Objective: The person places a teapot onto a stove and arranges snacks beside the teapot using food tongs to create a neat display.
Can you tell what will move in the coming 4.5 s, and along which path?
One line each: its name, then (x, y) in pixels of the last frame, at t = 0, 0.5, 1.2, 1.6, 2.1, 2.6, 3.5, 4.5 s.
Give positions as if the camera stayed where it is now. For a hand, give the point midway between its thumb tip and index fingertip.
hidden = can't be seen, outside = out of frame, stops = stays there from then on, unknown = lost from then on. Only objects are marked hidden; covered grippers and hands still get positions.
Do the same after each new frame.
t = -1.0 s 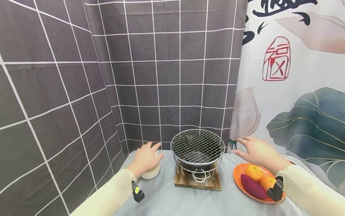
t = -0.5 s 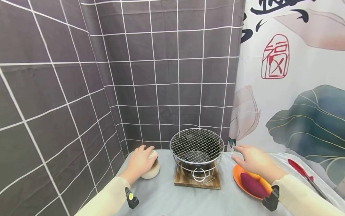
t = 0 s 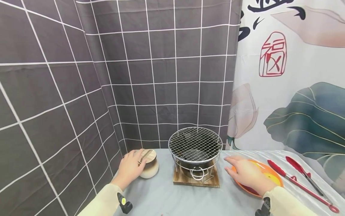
left hand: (146, 155) (137, 156) (135, 158) (136, 160) (138, 164) (138, 167) (139, 173) (138, 173)
right hand: (228, 165) (222, 179) (215, 187) stops

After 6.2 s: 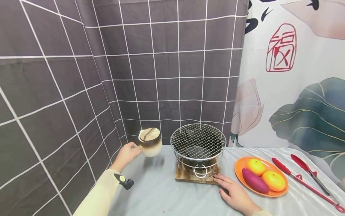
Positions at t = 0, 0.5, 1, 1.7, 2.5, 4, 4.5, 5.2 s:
cream and brown ceramic teapot: (150, 143) (155, 132) (159, 126) (170, 120) (181, 120) (187, 122) stops
left hand: (141, 152) (145, 141) (150, 134) (160, 127) (172, 127) (179, 129) (179, 129) (178, 123)

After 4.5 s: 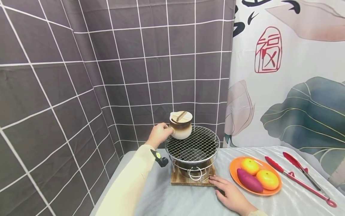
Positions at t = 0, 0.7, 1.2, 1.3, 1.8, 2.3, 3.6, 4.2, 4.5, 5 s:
left hand: (173, 132) (171, 126) (162, 124) (159, 127) (162, 156) (174, 175) (184, 186) stops

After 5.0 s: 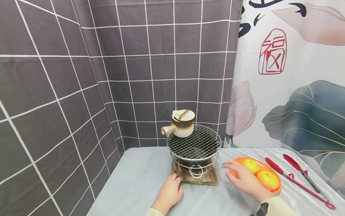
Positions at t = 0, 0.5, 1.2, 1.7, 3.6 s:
red food tongs: (299, 179) (299, 179) (299, 179) (293, 172) hidden
right hand: (227, 171) (267, 159) (299, 171) (302, 176) unknown

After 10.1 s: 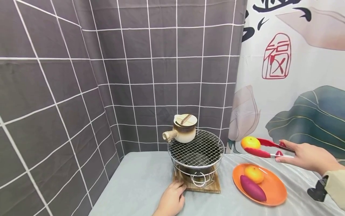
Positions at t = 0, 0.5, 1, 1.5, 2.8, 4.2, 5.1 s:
red food tongs: (278, 151) (267, 144) (257, 140) (251, 138) (225, 136) (226, 138) (242, 139)
orange mandarin: (251, 144) (242, 138) (233, 134) (227, 133) (205, 134) stops
right hand: (284, 151) (273, 144) (262, 140) (254, 138) (229, 136) (230, 137) (245, 138)

